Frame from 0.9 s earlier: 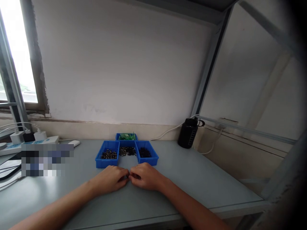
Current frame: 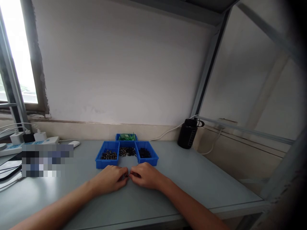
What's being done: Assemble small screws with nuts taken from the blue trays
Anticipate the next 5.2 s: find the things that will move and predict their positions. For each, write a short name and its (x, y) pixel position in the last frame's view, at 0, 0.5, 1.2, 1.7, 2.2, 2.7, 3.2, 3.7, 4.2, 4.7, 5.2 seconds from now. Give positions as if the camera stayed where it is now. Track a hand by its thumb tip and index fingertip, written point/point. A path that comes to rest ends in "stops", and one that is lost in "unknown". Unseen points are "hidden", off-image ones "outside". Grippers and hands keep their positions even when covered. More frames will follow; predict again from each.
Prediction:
left hand: (126, 178)/(123, 181) (126, 175)/(126, 176) (124, 176)/(124, 178) (125, 177)/(123, 181) (126, 175)/(126, 178) (126, 177)/(126, 178) (126, 175)/(124, 178) (127, 176)/(128, 178) (125, 177)/(126, 179) (127, 171)/(127, 174) (126, 173)/(126, 175)

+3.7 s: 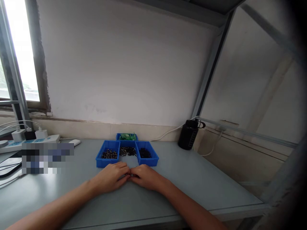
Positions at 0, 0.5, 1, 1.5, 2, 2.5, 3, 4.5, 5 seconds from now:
right hand: (130, 179)/(130, 180) (130, 179)/(129, 178) (133, 174)/(132, 175) (132, 174)/(131, 175) (131, 175)/(129, 174) (131, 178)/(132, 181) (132, 174)/(130, 173) (132, 180)/(133, 181) (131, 171)/(132, 173)

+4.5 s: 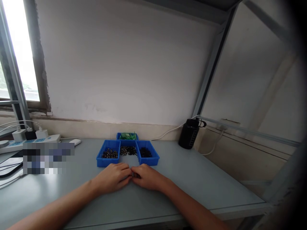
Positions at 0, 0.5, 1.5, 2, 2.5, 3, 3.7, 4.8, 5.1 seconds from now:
small black screw: (132, 175) (131, 169) (134, 176) (131, 172) (131, 169) (133, 173) (132, 171) (132, 167) (133, 168)
left hand: (129, 177)/(129, 179) (128, 173)/(127, 176) (130, 179)/(129, 181) (128, 173)/(128, 177) (127, 169)/(127, 172) (129, 174)/(129, 177) (130, 171)/(130, 177) (128, 171)/(127, 176) (129, 174)/(126, 179)
right hand: (133, 179)/(134, 180) (132, 170)/(133, 172) (134, 179)/(135, 182) (131, 175)/(133, 174) (134, 171)/(133, 172) (133, 177)/(133, 179) (133, 173)/(132, 172) (135, 169)/(133, 170) (133, 171)/(134, 172)

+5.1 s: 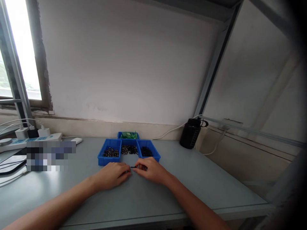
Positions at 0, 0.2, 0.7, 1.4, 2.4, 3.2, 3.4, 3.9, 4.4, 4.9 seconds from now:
right hand: (134, 170)/(135, 171) (135, 168)/(137, 170) (149, 149)/(149, 150) unknown

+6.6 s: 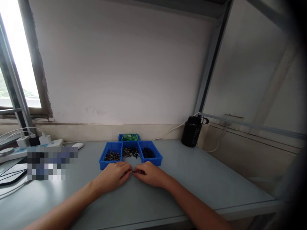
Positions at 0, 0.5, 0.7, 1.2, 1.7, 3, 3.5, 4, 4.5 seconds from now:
left hand: (130, 171)/(129, 175) (130, 175)/(128, 180) (128, 171)/(128, 175) (130, 174)/(133, 175) (130, 175)/(130, 177) (129, 178)/(128, 181) (127, 174)/(129, 174) (131, 177)/(132, 177) (128, 178)/(127, 181)

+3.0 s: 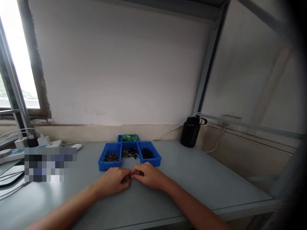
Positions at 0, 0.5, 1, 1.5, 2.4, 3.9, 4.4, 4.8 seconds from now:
left hand: (128, 180)/(127, 183) (126, 176)/(128, 177) (130, 179)/(131, 179) (127, 180)/(126, 184) (130, 180)/(131, 179) (127, 177)/(129, 177) (127, 174)/(127, 178) (130, 179)/(129, 182)

